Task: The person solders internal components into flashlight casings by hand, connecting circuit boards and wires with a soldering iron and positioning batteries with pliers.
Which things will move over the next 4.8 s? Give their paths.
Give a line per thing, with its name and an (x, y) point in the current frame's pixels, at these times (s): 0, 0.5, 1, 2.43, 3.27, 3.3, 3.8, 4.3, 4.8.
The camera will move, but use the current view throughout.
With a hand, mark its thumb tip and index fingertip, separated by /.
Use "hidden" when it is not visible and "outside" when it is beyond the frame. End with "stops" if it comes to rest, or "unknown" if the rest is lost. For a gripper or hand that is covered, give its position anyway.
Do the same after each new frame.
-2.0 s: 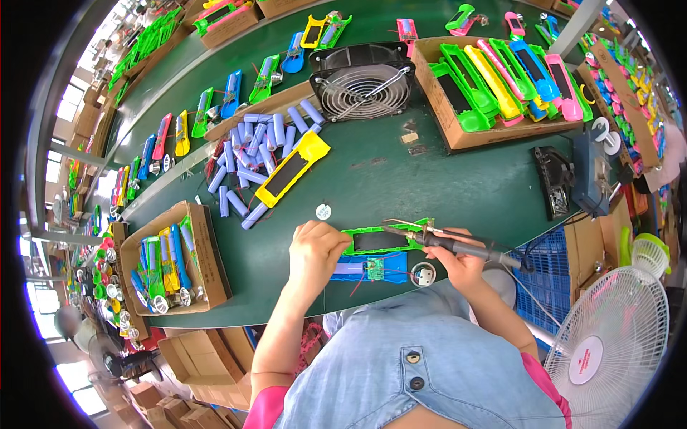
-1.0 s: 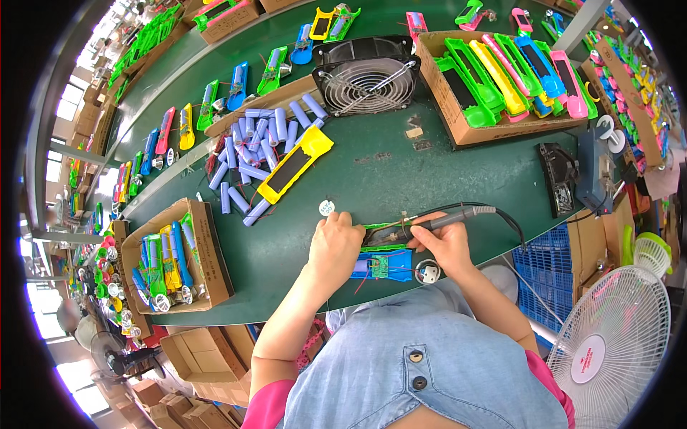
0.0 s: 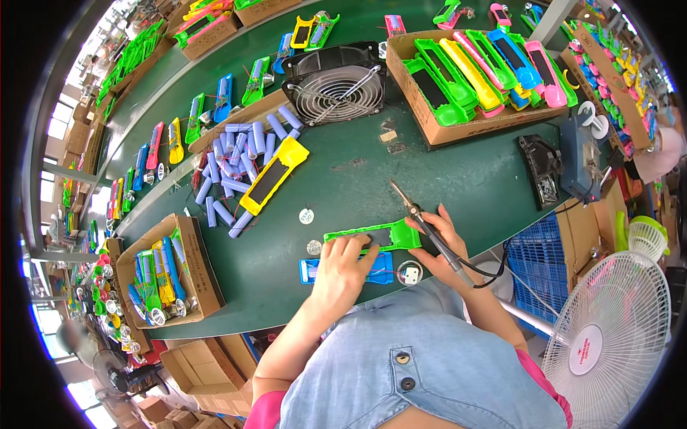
soldering iron: (432, 234) (429, 245) (436, 221) (406, 236) (438, 265) stops
green casing cover with solar panel: (374, 237) (352, 240) (351, 240) (354, 220) stops
blue flashlight body with battery and circuit board: (349, 269) (349, 269) (349, 269) (351, 254) stops
left hand: (367, 263)/(376, 246) (357, 246)/(361, 243) (355, 244)/(358, 240) (359, 281)/(369, 264) (361, 262)/(358, 261) (361, 262)/(358, 261) (359, 258)/(356, 258) (359, 258)/(358, 255) (305, 283)/(305, 270)
right hand: (411, 251)/(419, 218) (408, 250)/(412, 229) (419, 228)/(420, 219) (390, 264)/(389, 222) (425, 268)/(434, 253) (425, 268)/(434, 252) (430, 265)/(437, 249) (431, 266)/(438, 253) (426, 267)/(434, 253)

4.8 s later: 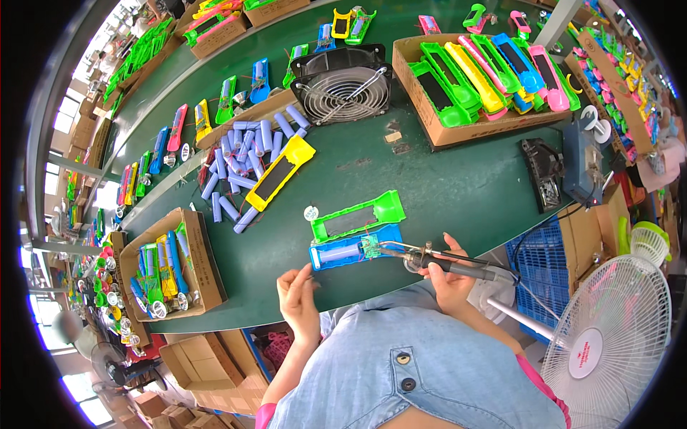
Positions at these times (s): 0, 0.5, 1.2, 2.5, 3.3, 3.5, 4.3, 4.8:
soldering iron: (442, 263) (445, 264) (440, 266) (442, 264) (508, 236) (515, 223) (550, 223) (562, 93)
green casing cover with solar panel: (357, 218) (357, 218) (357, 218) (357, 218) (353, 238) (345, 209) (320, 23) (320, 23)
blue flashlight body with battery and circuit board: (356, 248) (356, 248) (354, 246) (355, 245) (369, 249) (367, 225) (329, 28) (329, 28)
green flashlight body with battery and circuit board: (295, 63) (295, 63) (295, 63) (295, 63) (295, 63) (295, 63) (329, 57) (295, 26)
left hand: (307, 279)/(308, 267) (331, 269)/(318, 249) (355, 265)/(363, 257) (360, 269)/(367, 255) (340, 266)/(323, 255) (327, 249)/(301, 232) (330, 55)/(343, 46) (272, 45)/(286, 7)
right hand: (428, 266)/(436, 253) (431, 267)/(441, 254) (428, 269)/(437, 258) (426, 268)/(433, 255) (496, 230)/(507, 217) (504, 220)/(515, 209) (541, 223)/(555, 213) (541, 96)/(568, 66)

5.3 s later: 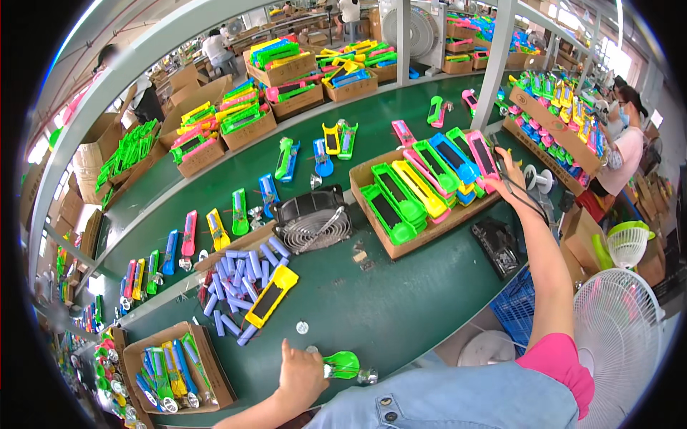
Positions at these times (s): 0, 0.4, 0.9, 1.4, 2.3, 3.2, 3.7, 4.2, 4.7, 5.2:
soldering iron: (502, 169) (469, 220) (396, 307) (397, 322) (388, 335) (395, 348) (391, 346) (385, 345) (421, 333) (410, 334)
pink casing cover with solar panel: (484, 160) (506, 143) (364, 310) (362, 307) (345, 351) (352, 351) (348, 348) (337, 352) stops
green casing cover with solar panel: (464, 148) (489, 133) (373, 287) stops
left hand: (324, 379)/(309, 363) (344, 381)/(339, 359) (355, 379)/(347, 357) (341, 360)/(339, 358) (321, 354)/(324, 354) (322, 354)/(324, 356) (348, 374)/(354, 359) (354, 367)/(357, 357) (344, 355)/(345, 354) (345, 354)/(345, 353)
right hand: (487, 179)/(498, 149) (499, 171)/(503, 158) (394, 306)/(379, 292) (401, 328)/(390, 317) (373, 343)/(371, 336) (390, 357)/(389, 344) (387, 351)/(384, 336) (378, 354)/(374, 335) (403, 345)/(404, 332) (396, 342)/(396, 333)

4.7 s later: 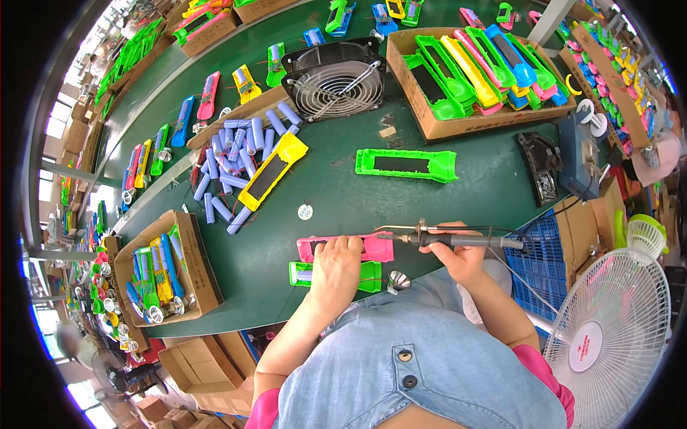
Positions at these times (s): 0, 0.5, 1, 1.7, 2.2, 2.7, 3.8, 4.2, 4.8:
soldering iron: (449, 239) (432, 237) (440, 243) (385, 251) (426, 266) (431, 271) (434, 279) stops
green flashlight body with battery and circuit board: (336, 276) (336, 276) (336, 276) (350, 268) (344, 260) stops
pink casing cover with solar panel: (348, 248) (348, 248) (347, 247) (346, 231) stops
left hand: (351, 252)/(353, 250) (353, 250)/(353, 249) (354, 248)/(353, 248) (324, 269)/(329, 255) (361, 266)/(360, 263) (351, 267)/(347, 267) (348, 267)/(345, 267) (311, 281)/(308, 271) (350, 280)/(357, 268)
right hand: (425, 250)/(429, 233) (415, 245)/(416, 233) (420, 247)/(420, 237) (377, 278)/(379, 231) (408, 272)/(413, 256) (418, 271)/(423, 259) (414, 281)/(420, 270) stops

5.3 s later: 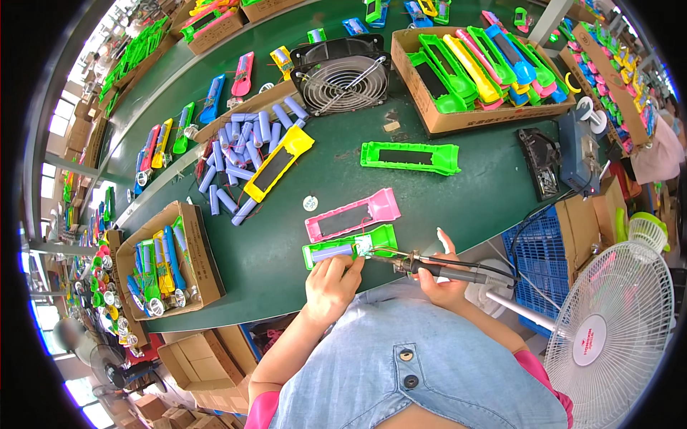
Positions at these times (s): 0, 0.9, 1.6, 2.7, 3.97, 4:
soldering iron: (435, 269) (468, 227) (462, 198) (469, 229) (414, 225) (414, 230)
green flashlight body with battery and circuit board: (350, 248) (351, 247) (329, 145) (335, 22) stops
pink casing cover with solar panel: (352, 217) (351, 216) (293, 113) (323, 16) stops
green casing cover with solar panel: (410, 157) (410, 157) (423, 172) (438, 204) (376, 208) (373, 217)
blue flashlight body with battery and circuit board: (355, 27) (355, 27) (355, 27) (395, 27) (353, 253) (353, 254)
left hand: (354, 272)/(361, 259) (307, 225)/(311, 208) (280, 185)/(247, 168) (382, 29)/(398, 19) (357, 248)/(359, 245) (350, 243)/(352, 241)
right hand: (417, 270)/(424, 260) (449, 225)/(455, 214) (459, 196)/(456, 182) (464, 239)/(469, 226) (414, 238)/(406, 219) (413, 240)/(405, 221)

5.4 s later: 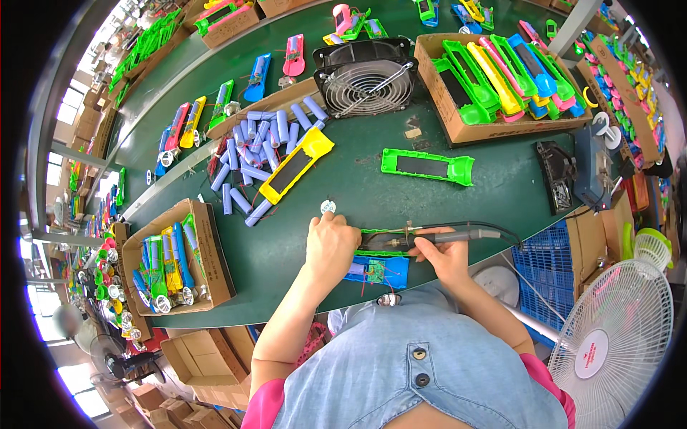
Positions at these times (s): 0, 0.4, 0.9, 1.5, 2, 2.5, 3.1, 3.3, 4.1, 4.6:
soldering iron: (435, 237) (449, 250) (441, 249) (426, 247) (457, 261) (463, 243) (454, 247) (460, 257) (407, 259) (424, 244)
green casing cover with solar panel: (384, 243) (393, 242) (393, 242) (370, 241) (370, 239) (370, 239) (370, 240) (368, 241) (369, 238) (372, 227)
blue flashlight body with battery and circuit board: (372, 270) (372, 270) (372, 270) (372, 270) (372, 270) (372, 270) (372, 270) (372, 270) (371, 270) (382, 255)
left hand: (350, 242)/(352, 245) (349, 241)/(351, 242) (382, 277)/(393, 264) (382, 246)/(382, 243) (379, 243)/(377, 240) (376, 245)/(378, 243) (376, 243)/(378, 243) (375, 244)/(378, 242) (374, 247)/(378, 240) (359, 275)/(369, 265)
right hand: (417, 240)/(417, 232) (432, 261)/(447, 238) (425, 261)/(435, 234) (413, 259)/(420, 234) (434, 263)/(442, 246) (444, 246)/(446, 237) (439, 251)/(440, 240) (443, 264)/(447, 249) (392, 293)/(402, 245) (405, 275)/(412, 224)

